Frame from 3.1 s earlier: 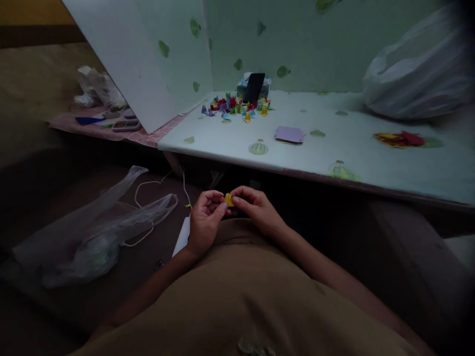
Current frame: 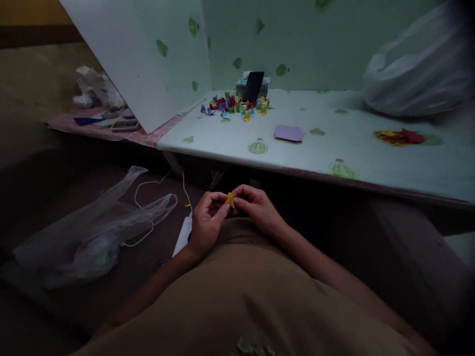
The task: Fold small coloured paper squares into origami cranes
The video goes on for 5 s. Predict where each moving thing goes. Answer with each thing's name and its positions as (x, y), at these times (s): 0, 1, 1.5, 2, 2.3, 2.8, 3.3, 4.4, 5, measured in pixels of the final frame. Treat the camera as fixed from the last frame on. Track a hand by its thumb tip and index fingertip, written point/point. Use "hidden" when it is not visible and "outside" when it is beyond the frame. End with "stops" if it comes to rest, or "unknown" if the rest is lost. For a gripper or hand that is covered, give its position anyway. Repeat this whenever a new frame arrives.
left hand: (230, 204)/(228, 200) (229, 205)/(223, 201) (227, 205)/(223, 201) (225, 207)/(224, 206) (225, 207)/(225, 206) (225, 207)/(223, 205) (223, 206)/(224, 204) (219, 205)/(221, 206) (216, 208)/(221, 209)
right hand: (231, 200)/(232, 201) (230, 200)/(231, 200) (227, 203)/(230, 205) (229, 204)/(231, 206) (228, 204)/(232, 204) (228, 204)/(232, 203) (229, 203)/(232, 203) (232, 203)/(229, 208) (231, 205)/(226, 209)

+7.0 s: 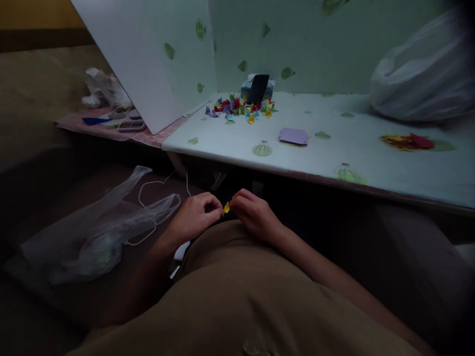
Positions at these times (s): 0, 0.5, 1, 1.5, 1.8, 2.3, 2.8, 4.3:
yellow origami crane: (226, 208) (227, 206) (233, 201) (234, 198) (234, 197) (233, 195) (232, 192) (229, 116)
left hand: (220, 210)/(222, 214) (220, 200)/(220, 203) (229, 195)/(229, 195) (236, 201)/(233, 197) (235, 199)/(233, 198) (233, 200)/(233, 199) (231, 198)/(232, 197) (232, 118)/(228, 119)
right hand: (234, 207)/(230, 213) (234, 207)/(233, 211) (236, 200)/(240, 198) (236, 199)/(241, 192) (241, 195)/(242, 191) (241, 197)/(239, 200) (235, 201)/(236, 196) (315, 80)/(315, 94)

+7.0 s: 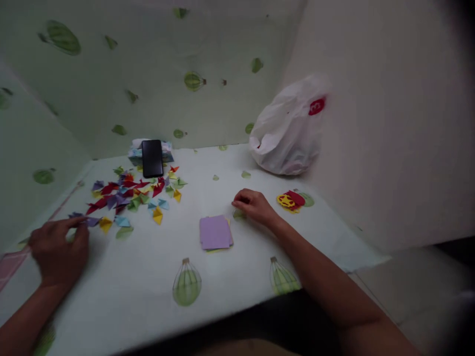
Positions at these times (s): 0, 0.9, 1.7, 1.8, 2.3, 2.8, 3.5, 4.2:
purple paper square: (215, 231) (217, 224) (209, 224) (209, 226) (207, 229) (208, 229) (206, 230) (210, 238)
right hand: (232, 204)/(234, 206) (220, 226)/(210, 228) (210, 226)/(212, 227) (210, 227)/(210, 228) (216, 230)/(210, 230) (217, 231)/(214, 232) (219, 234)/(213, 240) (208, 232)/(208, 241)

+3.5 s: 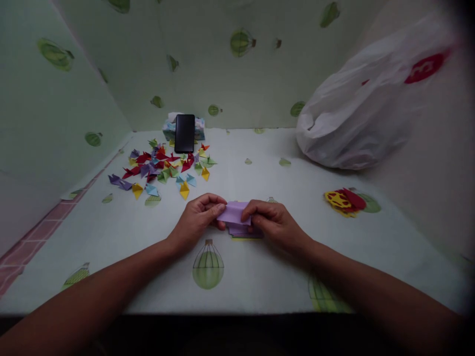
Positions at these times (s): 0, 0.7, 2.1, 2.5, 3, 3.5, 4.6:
purple paper square: (235, 214) (239, 223) (235, 223) (236, 227) (238, 221) stops
left hand: (227, 206)/(225, 205) (232, 217)/(231, 208) (230, 221)/(226, 229) (231, 223)/(229, 229) (233, 222)/(229, 227) (232, 220)/(226, 226) (238, 220)/(231, 238)
right hand: (252, 219)/(245, 225) (241, 215)/(239, 225) (239, 216)/(239, 211) (239, 218)/(244, 224) (242, 215)/(248, 221) (238, 219)/(243, 224) (242, 211)/(249, 232)

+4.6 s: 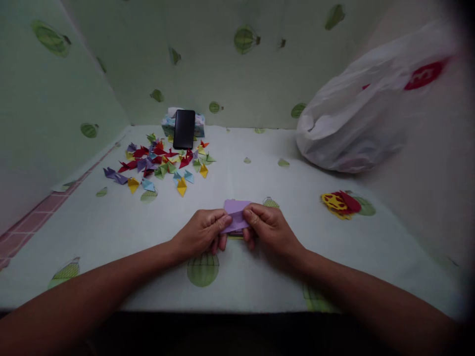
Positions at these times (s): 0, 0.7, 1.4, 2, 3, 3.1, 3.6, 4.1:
left hand: (236, 218)/(229, 235) (231, 213)/(226, 222) (233, 215)/(225, 223) (231, 214)/(227, 223) (235, 215)/(227, 222) (235, 217)/(228, 225) (231, 216)/(232, 222) (232, 216)/(228, 215)
right hand: (241, 209)/(246, 231) (241, 206)/(246, 222) (235, 221)/(243, 230) (237, 219)/(242, 226) (239, 216)/(238, 209) (240, 216)/(238, 211) (245, 221)/(238, 223) (242, 219)/(240, 215)

